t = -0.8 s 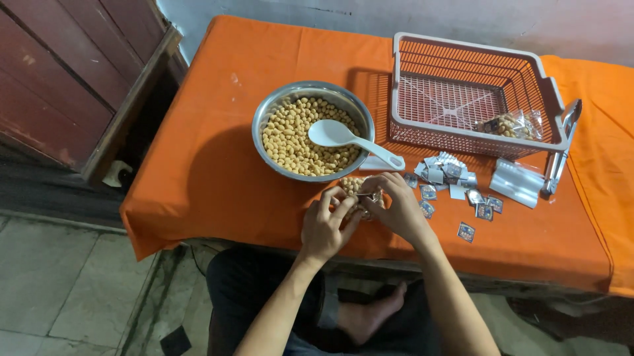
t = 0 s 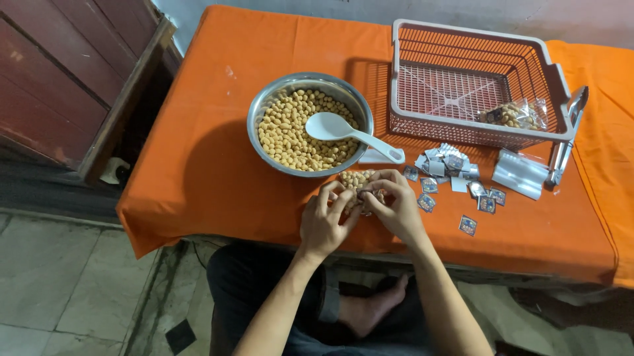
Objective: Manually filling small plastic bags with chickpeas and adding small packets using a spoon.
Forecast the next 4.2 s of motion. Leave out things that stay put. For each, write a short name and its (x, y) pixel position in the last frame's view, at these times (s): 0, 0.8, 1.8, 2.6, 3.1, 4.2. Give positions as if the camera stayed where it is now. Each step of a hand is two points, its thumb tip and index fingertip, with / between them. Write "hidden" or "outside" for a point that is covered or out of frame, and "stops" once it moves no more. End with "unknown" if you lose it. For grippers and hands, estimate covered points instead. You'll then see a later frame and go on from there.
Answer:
clear bag of chickpeas with a small dark packet: (359, 191) (361, 190) (366, 191) (371, 199) (503, 104) (499, 119)
left hand: (361, 206)/(353, 192) (359, 205)/(353, 196) (366, 210)/(350, 186) (371, 223)/(353, 186) (368, 222)/(352, 190) (362, 219)/(351, 198)
right hand: (365, 197)/(366, 192) (364, 192)/(367, 190) (376, 181)/(383, 167) (370, 189)/(370, 167) (524, 95)/(537, 81) (499, 116)/(511, 112)

